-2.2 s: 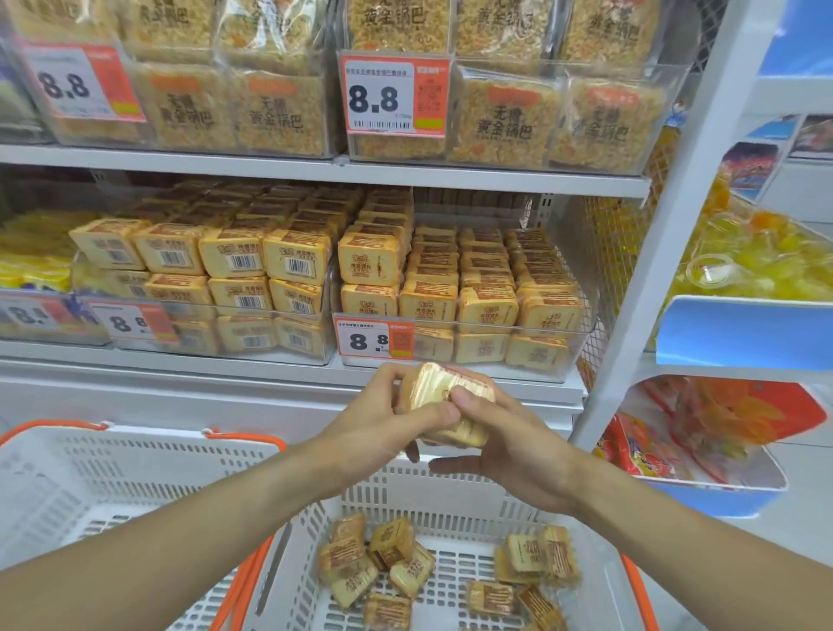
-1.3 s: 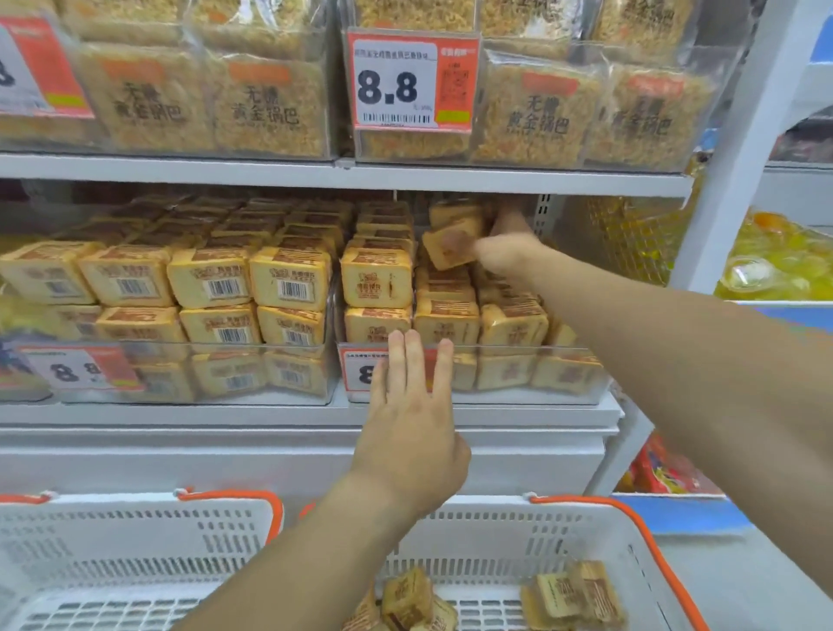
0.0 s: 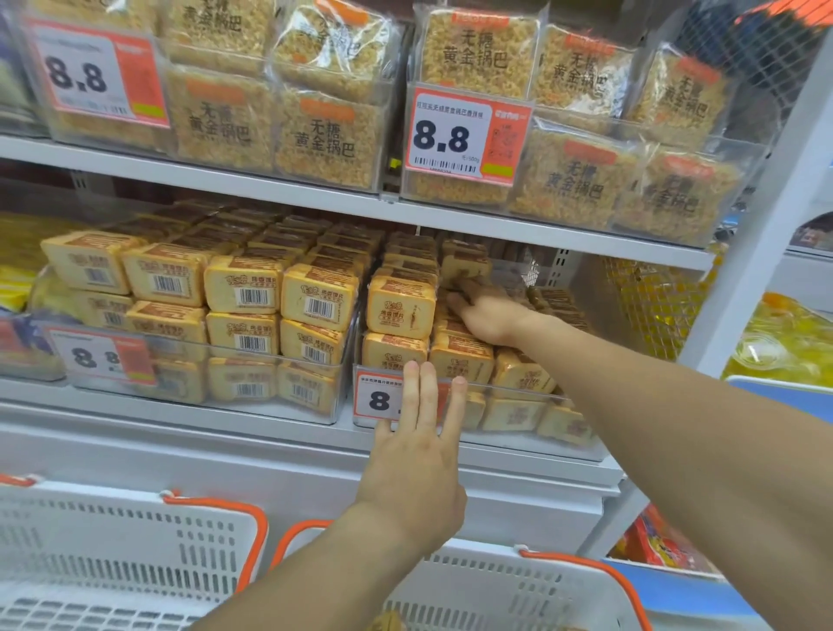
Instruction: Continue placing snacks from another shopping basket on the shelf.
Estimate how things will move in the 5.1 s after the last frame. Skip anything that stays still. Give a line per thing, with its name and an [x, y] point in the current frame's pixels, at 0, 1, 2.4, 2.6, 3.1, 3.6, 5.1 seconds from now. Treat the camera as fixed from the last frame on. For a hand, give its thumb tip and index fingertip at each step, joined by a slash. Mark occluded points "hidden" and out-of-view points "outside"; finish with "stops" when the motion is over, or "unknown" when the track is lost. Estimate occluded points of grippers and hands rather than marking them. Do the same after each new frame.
yellow snack pack: hidden outside [408, 545] [409, 521] [437, 510] [483, 534] [471, 271]
yellow snack pack: outside outside [545, 605] [551, 566] [538, 506] [501, 491] [472, 292]
left hand: [454, 465]/[460, 372] outside [436, 514]/[433, 539] [432, 528]/[423, 503] [436, 457]/[460, 487] [522, 484]/[498, 495] [443, 475]/[449, 394]
right hand: [448, 292]/[452, 285] outside [559, 594]/[545, 556] [576, 561]/[550, 531] [575, 511]/[534, 475] [505, 477]/[480, 481] [503, 295]/[515, 301]

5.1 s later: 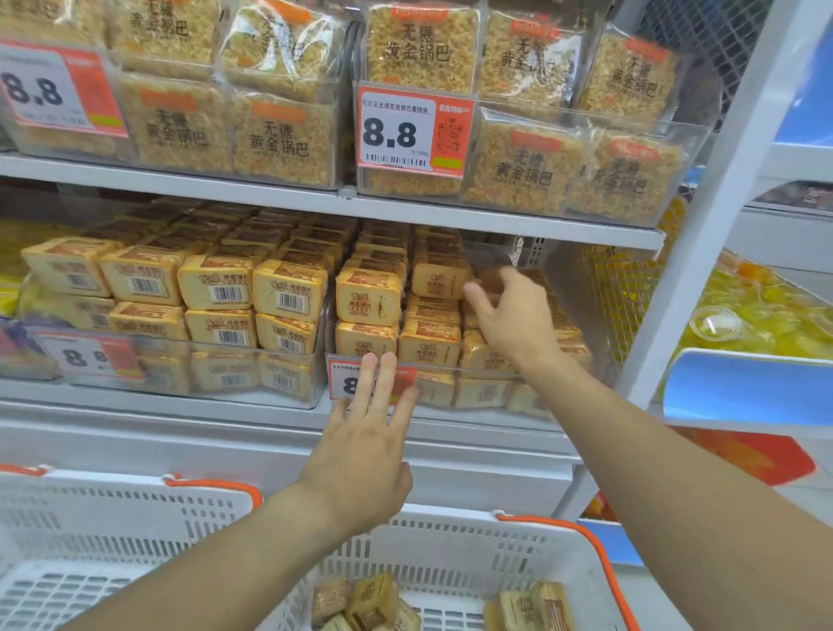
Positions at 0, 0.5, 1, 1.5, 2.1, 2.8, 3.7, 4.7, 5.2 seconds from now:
yellow snack pack: [337, 625] [337, 625] outside outside [464, 490] [470, 493] [459, 287] hidden hidden
yellow snack pack: outside outside outside outside [561, 460] [486, 450] [436, 304] stops
left hand: [411, 453]/[416, 378] [345, 619]/[340, 617] outside outside [439, 543]/[471, 470] [490, 437]/[489, 453] [402, 427]/[383, 365] [417, 502]/[404, 523] outside
right hand: [468, 281]/[482, 285] outside outside outside [574, 429]/[534, 442] [504, 484]/[501, 427] [441, 316]/[476, 266] [484, 484]/[493, 527] outside

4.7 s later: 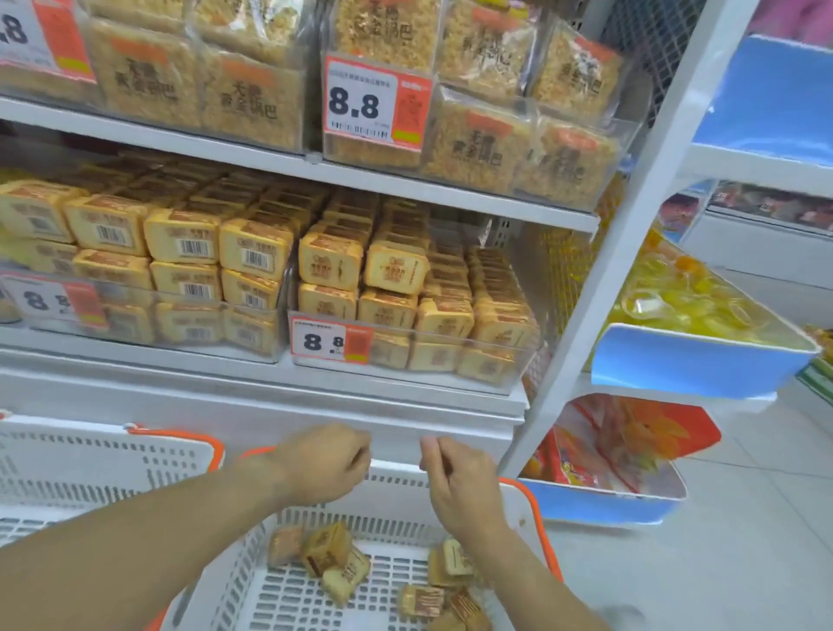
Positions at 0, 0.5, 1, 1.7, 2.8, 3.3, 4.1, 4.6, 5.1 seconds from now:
yellow snack pack: hidden outside outside [341, 511] [388, 442] [407, 451] [417, 432] [490, 296] hidden
yellow snack pack: outside outside [442, 627] outside [447, 439] [458, 446] [463, 444] [472, 325] [456, 240]
left hand: [366, 450]/[353, 466] outside outside [355, 507]/[353, 508] [404, 390]/[431, 424] [457, 454]/[424, 445] [460, 470]/[421, 432] [426, 344]/[410, 298] [388, 385]/[401, 315]
right hand: [426, 432]/[432, 472] [458, 630]/[458, 625] outside/[459, 604] outside [411, 486]/[435, 401] [469, 447]/[457, 387] [451, 474]/[446, 408] [466, 349]/[494, 291] [445, 253]/[468, 227]

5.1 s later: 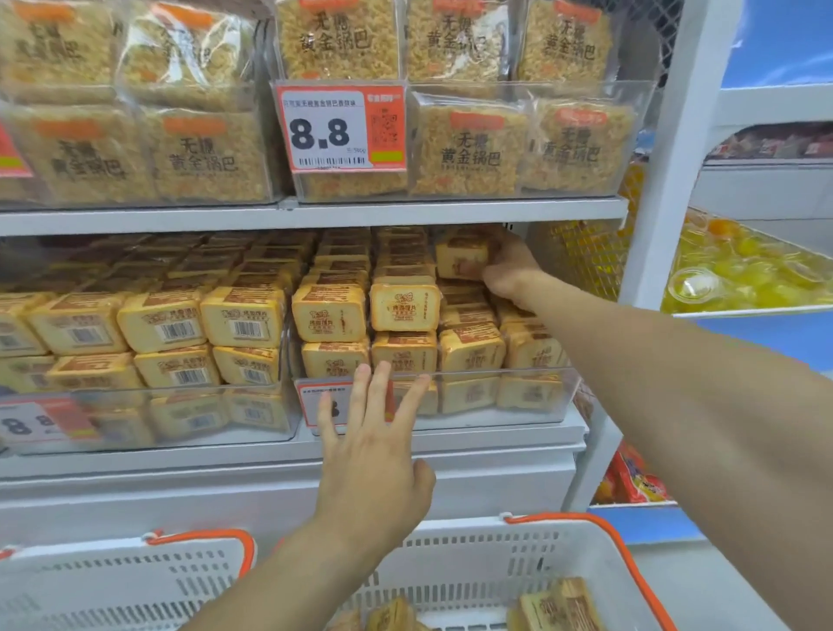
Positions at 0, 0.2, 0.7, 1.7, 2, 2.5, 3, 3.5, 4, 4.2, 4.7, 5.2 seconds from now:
yellow snack pack: hidden hidden hidden hidden outside outside [385, 564] [406, 509] [416, 578] [371, 603] [369, 484] [512, 290]
yellow snack pack: hidden hidden hidden outside outside outside [513, 492] [553, 429] [446, 483] [408, 520] [411, 509] [499, 329]
left hand: [424, 442]/[421, 357] [430, 477]/[432, 389] [420, 473]/[431, 428] outside/[346, 614] outside/[343, 625] outside/[353, 619] [408, 526]/[396, 526] [436, 421]/[451, 482] [456, 453]/[472, 521] [433, 552]/[426, 545] [424, 528]/[392, 436] [393, 392]/[412, 361]
right hand: [453, 272]/[472, 238] [453, 267]/[469, 243] [477, 293]/[475, 292] outside/[428, 621] outside outside [524, 579]/[495, 439] [530, 481]/[549, 402] [417, 543]/[451, 459] [382, 605]/[403, 487] [403, 528]/[395, 460] [495, 339]/[520, 272]

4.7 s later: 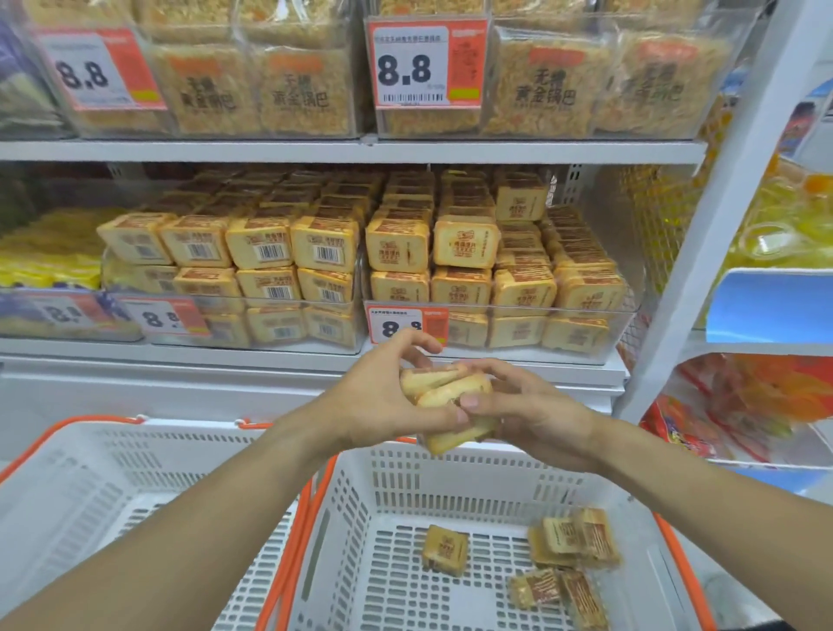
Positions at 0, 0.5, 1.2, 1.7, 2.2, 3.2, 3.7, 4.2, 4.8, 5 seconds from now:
yellow snack pack: [427, 384] [570, 226] hidden hidden hidden hidden hidden hidden hidden hidden
yellow snack pack: [458, 412] [554, 268] [528, 222] stops
yellow snack pack: [445, 550] [445, 550] [445, 550] [445, 550] [445, 550] [443, 490] [440, 435] [452, 404] [482, 407] [465, 391]
yellow snack pack: [535, 588] [535, 588] [535, 588] [535, 588] [530, 589] outside [505, 426] [530, 382] [521, 370] [498, 392]
left hand: [470, 421]/[447, 351] [455, 307]/[470, 290] [485, 357]/[467, 320] [470, 507]/[465, 488] outside/[397, 603] unknown
right hand: [454, 415]/[447, 374] [550, 271]/[581, 212] [522, 228]/[544, 209] [499, 388]/[496, 388] [562, 619]/[542, 587] outside/[487, 619] [502, 444]/[513, 438] [540, 381]/[529, 383] [550, 360]/[528, 380] [529, 372]/[511, 399]

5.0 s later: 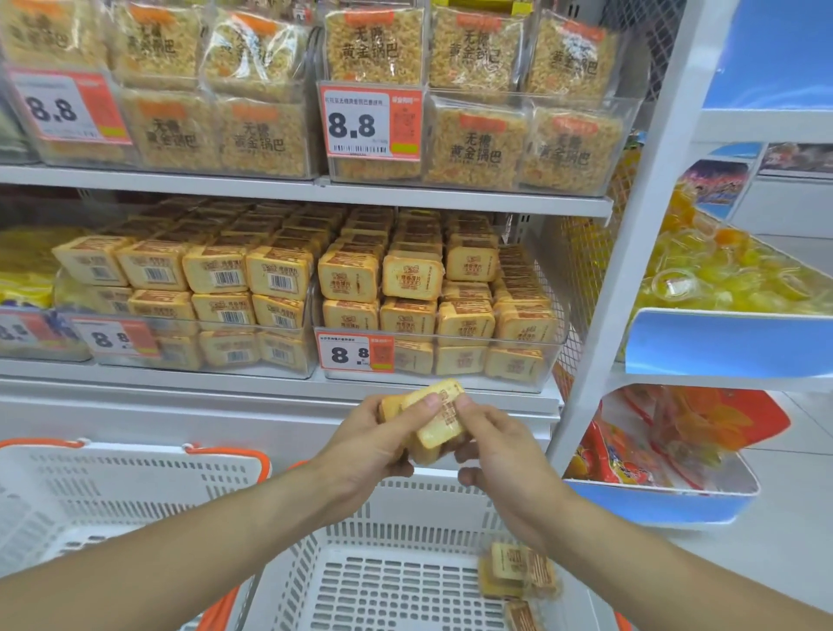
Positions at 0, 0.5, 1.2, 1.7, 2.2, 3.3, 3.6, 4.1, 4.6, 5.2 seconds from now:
yellow snack pack: [397, 414] [450, 312] [482, 264] [478, 264] [478, 264] hidden hidden hidden hidden hidden
yellow snack pack: [436, 416] [469, 347] [474, 288] stops
yellow snack pack: [508, 561] [508, 561] [508, 561] [508, 561] [508, 561] [508, 569] [481, 504] [449, 433] [414, 433] [422, 448]
yellow snack pack: [540, 570] [540, 570] [540, 570] [540, 570] hidden [546, 550] [565, 507] [547, 423] [509, 415] [493, 412]
left hand: [441, 398]/[420, 408] [411, 335]/[420, 335] [423, 404]/[421, 349] [429, 397]/[423, 358] [450, 524]/[447, 535] [516, 596]/[499, 555] [482, 502]/[488, 485] [437, 444]/[456, 427] [422, 419]/[420, 424] [435, 452]/[420, 421]
right hand: [458, 397]/[444, 422] [480, 346]/[481, 314] [478, 301]/[497, 254] [498, 305]/[510, 293] [519, 576]/[518, 564] [536, 581]/[536, 533] [569, 530]/[545, 471] [563, 377]/[516, 421] [504, 425]/[484, 428] [503, 447]/[480, 402]

